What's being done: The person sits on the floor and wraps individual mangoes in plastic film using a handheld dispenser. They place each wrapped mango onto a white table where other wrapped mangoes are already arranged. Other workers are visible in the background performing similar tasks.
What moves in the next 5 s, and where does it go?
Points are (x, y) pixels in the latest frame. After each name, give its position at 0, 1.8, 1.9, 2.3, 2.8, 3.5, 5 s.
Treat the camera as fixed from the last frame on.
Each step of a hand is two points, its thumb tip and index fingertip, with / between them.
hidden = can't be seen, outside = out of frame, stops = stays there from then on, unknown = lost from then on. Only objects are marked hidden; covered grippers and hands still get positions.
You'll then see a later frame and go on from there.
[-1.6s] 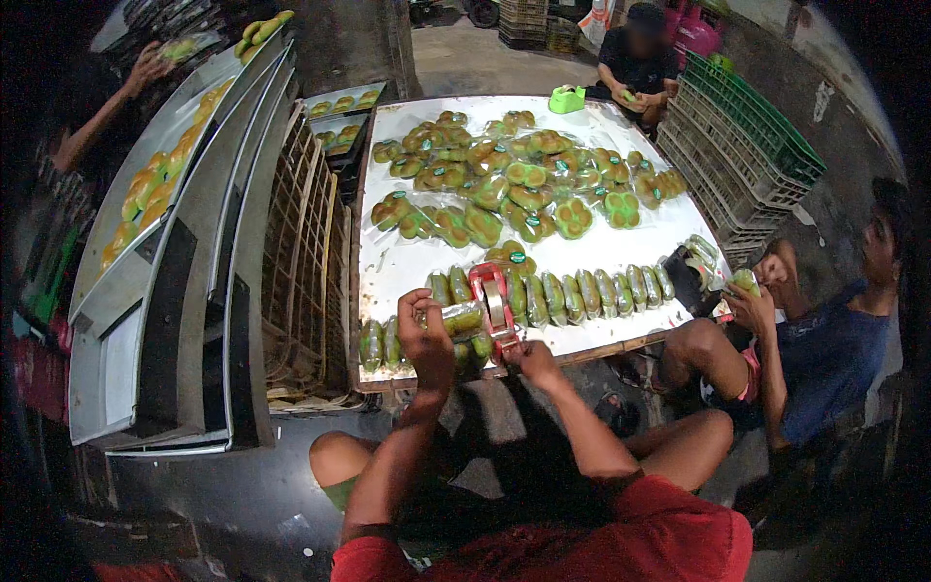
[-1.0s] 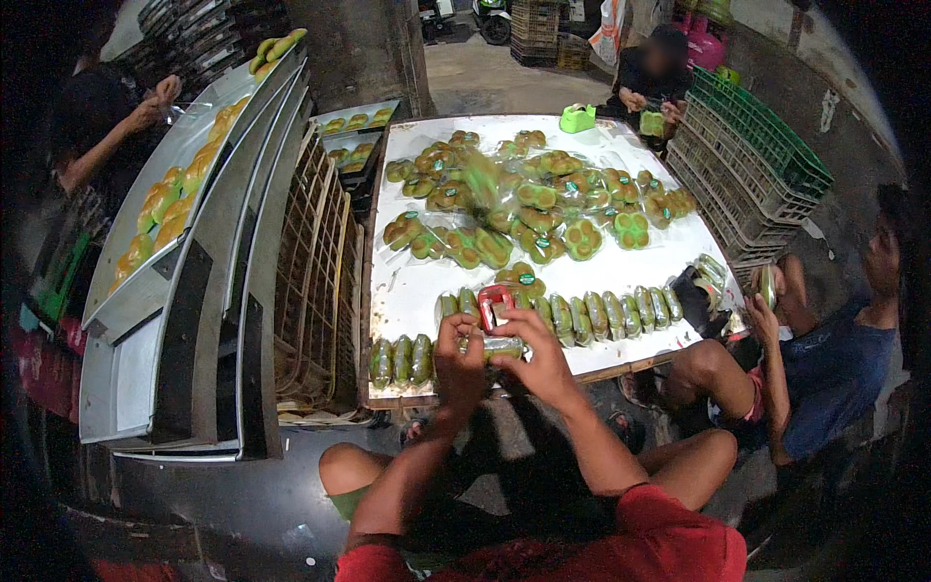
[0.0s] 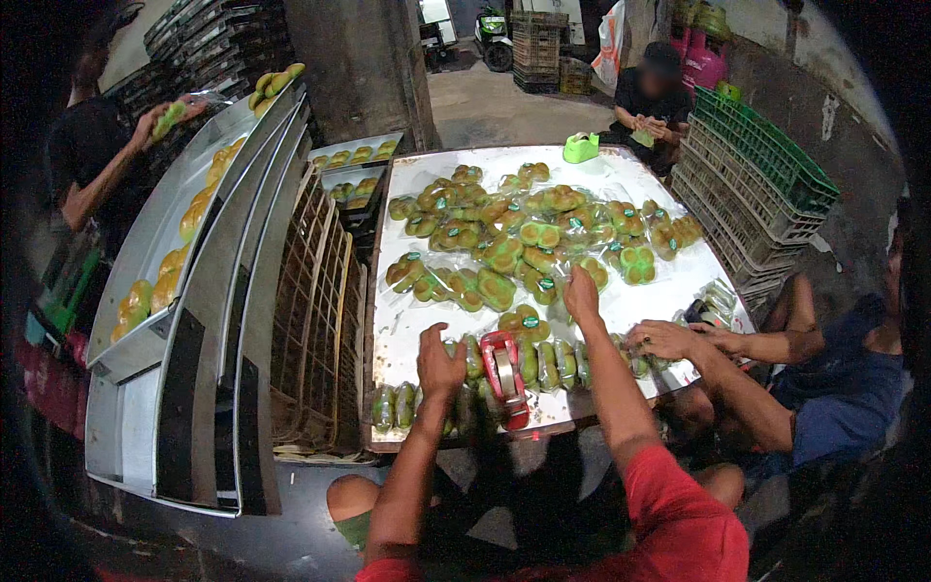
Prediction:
plastic-wrapped green-brown pack: (570, 298) (511, 432) (510, 431) (503, 430) (508, 428) (509, 410) (495, 413)
left hand: (466, 345)/(441, 326) (499, 392)/(512, 386) (496, 390)/(508, 386) (486, 374)/(498, 386) (506, 397)/(505, 387) (495, 398)/(497, 393) (458, 394)/(461, 384)
right hand: (568, 283)/(570, 277) (526, 387)/(515, 390) (524, 391)/(516, 389) (517, 399)/(511, 395) (517, 394)/(514, 388) (519, 389)/(522, 389) (513, 417)/(526, 393)

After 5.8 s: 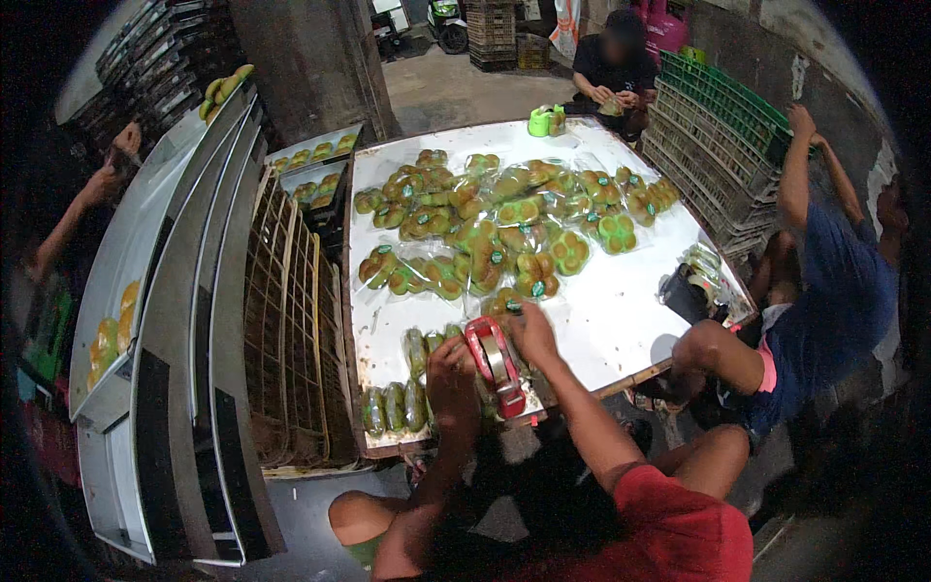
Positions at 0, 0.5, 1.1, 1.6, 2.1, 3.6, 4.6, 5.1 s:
plastic-wrapped green-brown pack: (505, 307) (478, 341) (532, 425) (518, 450) (516, 420) (525, 419) (466, 368) (506, 380)
left hand: (472, 358)/(472, 345) (486, 354)/(481, 341) (529, 416)/(530, 387) (521, 429)/(529, 421) (498, 392)/(506, 380) (523, 395)/(511, 380) (437, 363)/(427, 352) (492, 372)/(483, 359)
right hand: (515, 312)/(526, 293) (492, 355)/(502, 308) (536, 373)/(529, 379) (519, 412)/(513, 406) (538, 364)/(530, 375) (532, 383)/(527, 378) (505, 378)/(514, 382) (534, 383)/(533, 372)

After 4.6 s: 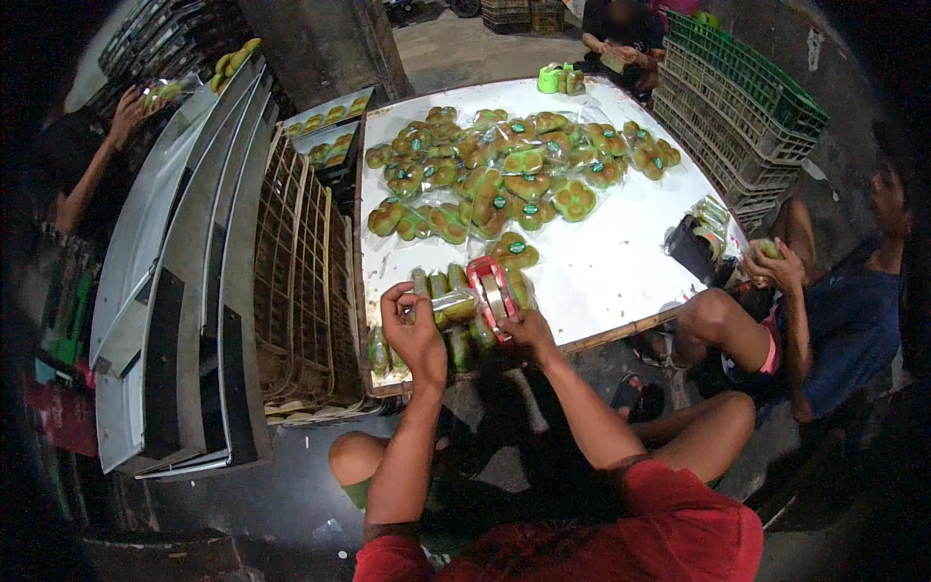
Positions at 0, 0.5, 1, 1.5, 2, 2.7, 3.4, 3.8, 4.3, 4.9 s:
plastic-wrapped green-brown pack: (449, 307) (491, 320) (520, 302) (512, 290) (520, 290) (533, 290) stops
plastic-wrapped green-brown pack: (512, 250) (512, 250) (512, 250) (499, 270) (486, 251) (519, 390) (496, 402) (510, 395) (512, 380) (498, 389)
left hand: (419, 300)/(409, 289) (472, 308)/(463, 296) (508, 308)/(501, 301) (506, 261)/(510, 255) (483, 251)/(468, 234) (485, 343)/(502, 347) (454, 354)/(463, 349) (492, 363)/(494, 357) (500, 364)/(483, 346) (481, 370)/(480, 369)
right hand: (494, 323)/(504, 329) (514, 320)/(514, 310) (533, 304)/(539, 286) (509, 283)/(524, 271) (533, 250)/(533, 245) (531, 324)/(528, 342) (510, 367)/(502, 366) (515, 354)/(513, 356) stops

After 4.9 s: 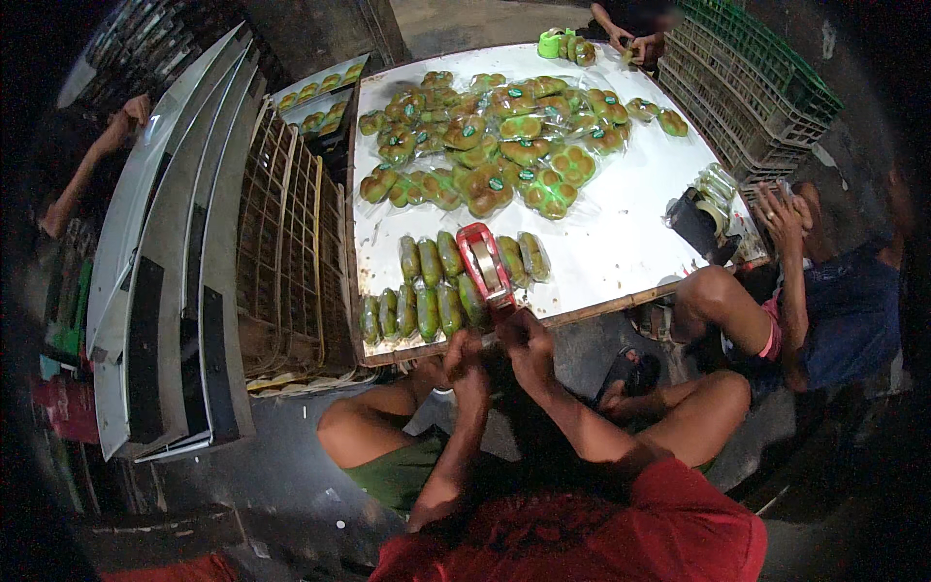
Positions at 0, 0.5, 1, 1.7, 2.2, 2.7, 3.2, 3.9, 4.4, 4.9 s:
plastic-wrapped green-brown pack: (492, 358) (456, 345) (491, 336) (545, 254) stops
plastic-wrapped green-brown pack: (548, 194) (548, 194) (548, 194) (548, 194) (506, 231) (513, 359) (488, 357) (517, 372) (504, 354) (495, 348)
left hand: (474, 337)/(474, 336) (434, 338)/(429, 331) (475, 327)/(470, 323) (516, 299)/(510, 292) (512, 275)/(490, 253) (498, 343)/(495, 330) (464, 334)/(466, 319) (490, 343)/(491, 328) (489, 340)/(470, 325) (474, 347)/(466, 340)
right hand: (504, 322)/(507, 317) (509, 317)/(510, 315) (505, 339)/(504, 313) (540, 243)/(558, 233) (529, 242)/(513, 229) (514, 307)/(516, 311) (499, 346)/(497, 332) (515, 326)/(510, 319) (513, 339)/(504, 320) (508, 310)/(509, 319)

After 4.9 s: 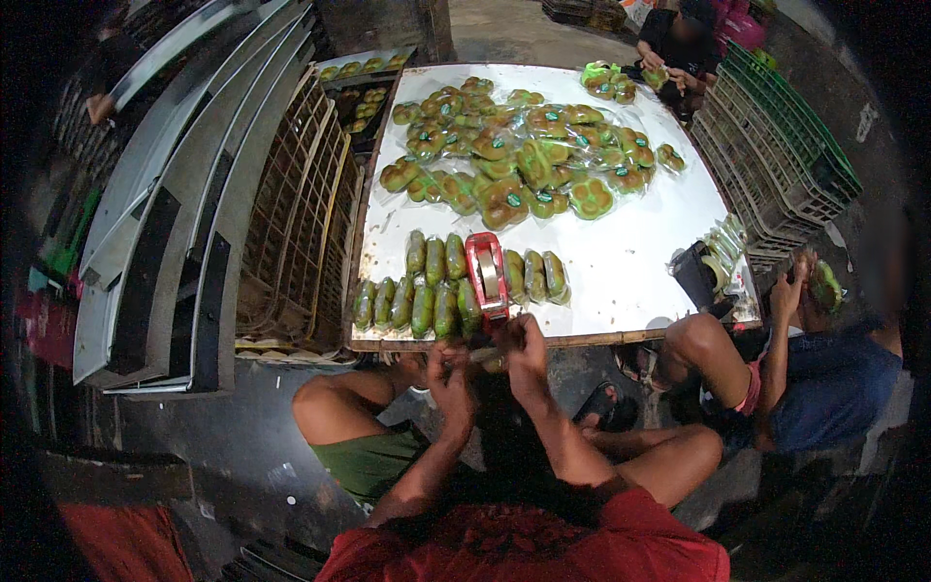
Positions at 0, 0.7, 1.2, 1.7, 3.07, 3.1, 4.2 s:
plastic-wrapped green-brown pack: (484, 356) (458, 356) (469, 348) (588, 251) (579, 275) stops
left hand: (464, 352)/(458, 344) (438, 349)/(432, 341) (465, 347)/(451, 328) (511, 337)/(510, 312) (467, 349)/(466, 326) (466, 350)/(464, 327) (469, 343)/(472, 333)
right hand: (504, 322)/(503, 332) (493, 343)/(491, 333) (483, 357)/(491, 334) (577, 263)/(601, 238) (497, 333)/(498, 313) (498, 333)/(498, 314) (497, 346)/(488, 326)

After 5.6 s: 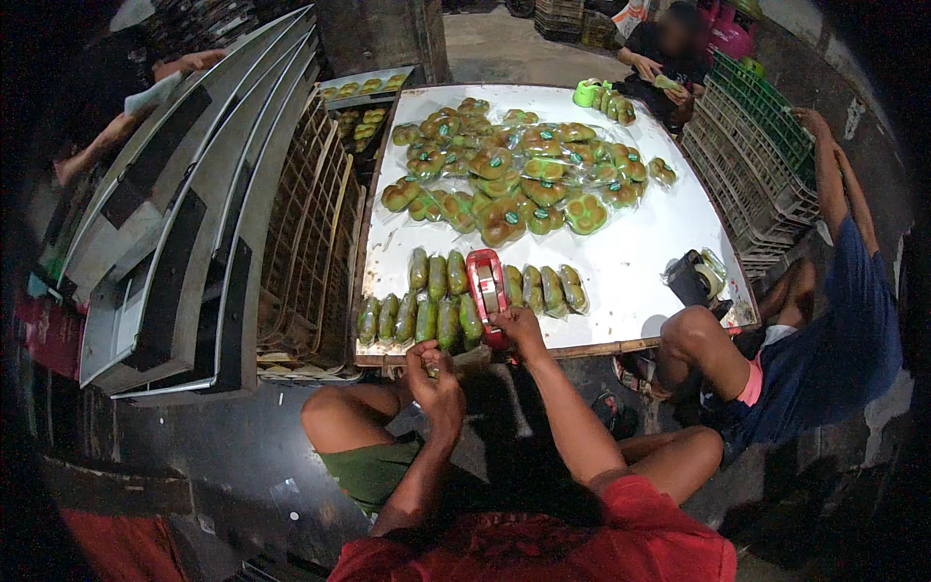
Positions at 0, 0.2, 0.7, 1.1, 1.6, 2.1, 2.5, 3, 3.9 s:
plastic-wrapped green-brown pack: (463, 362) (452, 367) (464, 362) (480, 349) (589, 282) (585, 283) stops
plastic-wrapped green-brown pack: (502, 221) (502, 221) (502, 221) (502, 221) (502, 221) (489, 213) (451, 334) (482, 397) (482, 399)
left hand: (437, 355)/(429, 349) (429, 361)/(423, 353) (444, 354)/(437, 350) (473, 375)/(452, 346) (473, 351)/(467, 335) (461, 345)/(455, 331) (461, 352)/(446, 338) (457, 365)/(460, 357) (465, 361)/(464, 350)
right hand: (490, 317)/(497, 328) (490, 339)/(492, 346) (476, 359)/(476, 335) (499, 351)/(501, 323) (580, 277)/(595, 264) (508, 223)/(503, 207) (484, 339)/(481, 317) (501, 340)/(490, 341) (491, 354)/(495, 348)

